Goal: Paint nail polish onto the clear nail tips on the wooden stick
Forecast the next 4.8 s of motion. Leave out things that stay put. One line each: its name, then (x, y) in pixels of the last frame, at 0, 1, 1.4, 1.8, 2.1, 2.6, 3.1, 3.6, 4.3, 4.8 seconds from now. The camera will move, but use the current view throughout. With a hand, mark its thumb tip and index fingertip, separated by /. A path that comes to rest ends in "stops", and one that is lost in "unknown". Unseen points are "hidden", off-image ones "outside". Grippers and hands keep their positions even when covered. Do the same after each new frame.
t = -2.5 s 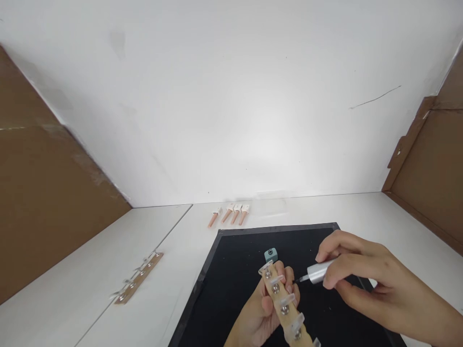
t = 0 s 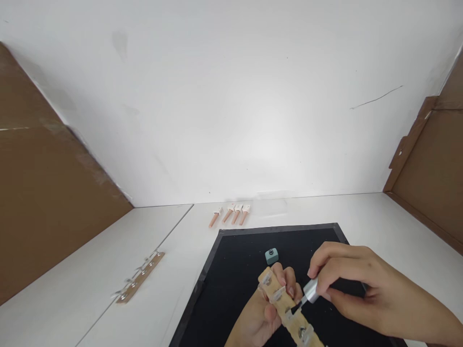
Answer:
wooden stick with clear nail tips: (288, 311) (288, 307) (282, 308) (276, 309) (279, 308) (277, 312) (282, 309) (287, 306) (282, 310) (284, 310)
silver nail polish brush cap: (312, 290) (306, 293) (309, 286) (313, 280) (309, 285) (313, 283) (308, 290) (305, 297) (314, 294) (310, 296)
left hand: (268, 315)/(282, 287) (271, 298)/(285, 281) (263, 296)/(282, 283) (256, 299)/(277, 286) (263, 302)/(277, 284) (266, 303)/(276, 285) (262, 305)/(279, 282) (267, 306)/(282, 282) (261, 310)/(277, 287) (262, 309)/(280, 285)
right hand: (333, 286)/(322, 310) (327, 290)/(318, 316) (333, 285)/(324, 312) (335, 279)/(327, 303) (331, 285)/(323, 307) (332, 283)/(325, 304) (327, 289)/(318, 313) (324, 293)/(314, 322) (336, 290)/(325, 316) (330, 291)/(323, 319)

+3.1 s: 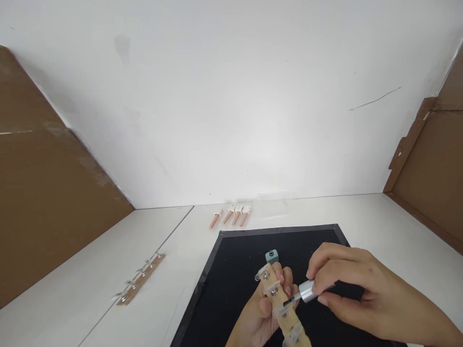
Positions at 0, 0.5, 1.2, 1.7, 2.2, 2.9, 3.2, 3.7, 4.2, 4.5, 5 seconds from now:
silver nail polish brush cap: (308, 290) (305, 298) (314, 295) (311, 297) (309, 300) (317, 292) (308, 297) (310, 294) (310, 290) (304, 297) (314, 286)
left hand: (263, 306)/(280, 283) (269, 306)/(283, 283) (263, 310)/(279, 287) (264, 309)/(281, 286) (268, 304)/(284, 284) (259, 310)/(278, 288) (266, 299)/(284, 280) (261, 297)/(281, 280) (260, 300)/(280, 282) (264, 295)/(283, 277) (255, 303)/(274, 282)
right hand: (327, 290)/(318, 312) (324, 293)/(314, 321) (335, 291)/(325, 316) (330, 291)/(323, 318) (330, 295)/(321, 323) (339, 290)/(330, 314) (328, 289)/(321, 321) (332, 290)/(324, 319) (334, 288)/(326, 316) (327, 291)/(319, 322) (335, 284)/(326, 307)

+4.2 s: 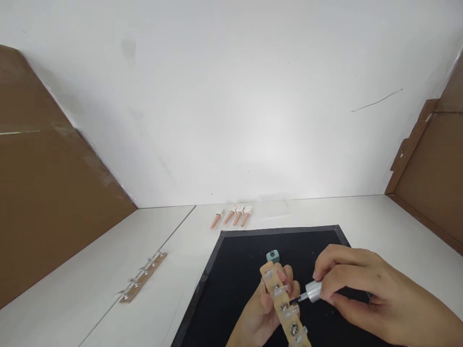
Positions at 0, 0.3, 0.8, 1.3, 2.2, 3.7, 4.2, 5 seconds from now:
wooden stick with clear nail tips: (284, 307) (289, 302) (282, 310) (284, 310) (290, 299) (280, 302) (287, 293) (286, 295)
silver nail polish brush cap: (314, 291) (308, 298) (317, 287) (311, 286) (305, 297) (313, 287) (303, 295) (305, 291)
left hand: (264, 300)/(283, 282) (268, 296)/(286, 278) (260, 303)/(278, 283) (263, 300)/(278, 282) (266, 293)/(284, 273) (258, 292)/(275, 276) (266, 286)/(281, 270) (265, 284)/(281, 268)
right hand: (337, 289)/(329, 317) (330, 293)/(323, 323) (338, 286)/(330, 308) (327, 284)/(308, 290) (326, 289)/(305, 317) (342, 283)/(314, 308) (324, 288)/(302, 318) (330, 285)/(308, 309)

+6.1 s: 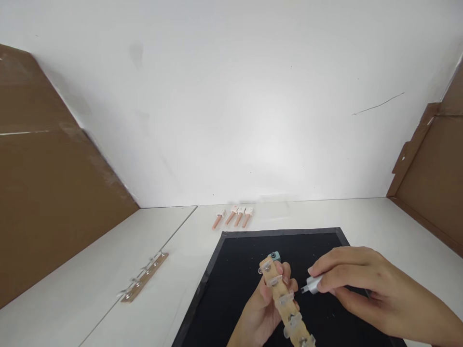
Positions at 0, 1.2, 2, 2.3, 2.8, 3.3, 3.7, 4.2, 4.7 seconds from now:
wooden stick with clear nail tips: (285, 303) (284, 304) (280, 302) (272, 298) (263, 290) (266, 283) stops
silver nail polish brush cap: (314, 283) (312, 280) (324, 273) (317, 256) (295, 258) (284, 251) (275, 252) (277, 254) (281, 252)
left hand: (264, 287)/(281, 274) (262, 288)/(280, 277) (257, 280)/(276, 273) (251, 272)/(268, 264) (251, 265)/(261, 259) (255, 262)/(263, 258) stops
right hand: (341, 279)/(319, 302) (337, 279)/(314, 301) (331, 271)/(318, 271) (314, 251)/(313, 256) (297, 255)/(292, 258) (284, 249)/(282, 252) (275, 250)/(273, 253) (277, 253)/(276, 256) (280, 250)/(278, 253)

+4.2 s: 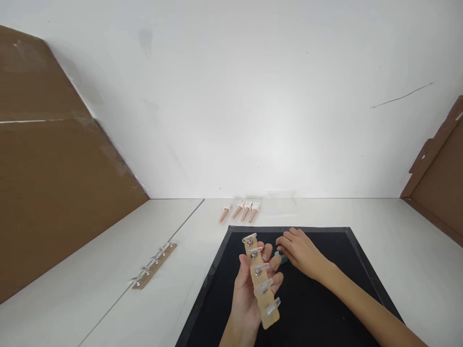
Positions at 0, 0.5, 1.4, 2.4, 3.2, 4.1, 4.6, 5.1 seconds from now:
wooden stick with clear nail tips: (260, 280) (263, 281) (263, 281) (265, 279) (275, 279) (273, 280) (271, 281) (269, 282)
silver nail polish brush cap: (280, 247) (284, 245) (286, 243) (299, 232) (293, 274) (294, 271) (295, 268) (296, 267)
right hand: (280, 245)/(278, 249) (284, 242)/(281, 246) (285, 240)/(283, 245) (303, 224)/(296, 231) (298, 262)/(288, 276) (298, 261)/(290, 273) stops

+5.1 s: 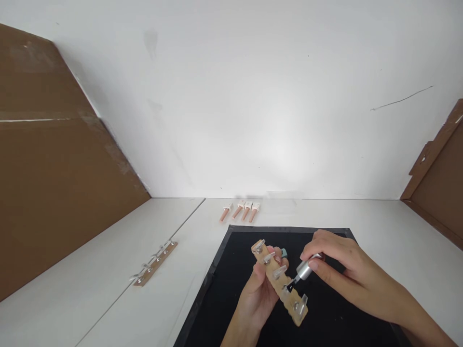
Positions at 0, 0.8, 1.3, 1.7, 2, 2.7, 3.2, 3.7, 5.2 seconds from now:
silver nail polish brush cap: (305, 269) (308, 263) (308, 259) (304, 268) (300, 271) (301, 269) (305, 264) (305, 262) (303, 269)
right hand: (308, 262)/(301, 273) (313, 256)/(305, 265) (317, 253)/(306, 256) (317, 259)/(303, 274) (315, 264)/(303, 281) (315, 264)/(303, 280) (318, 260)/(307, 273) (320, 260)/(311, 276) (313, 270)/(305, 270)

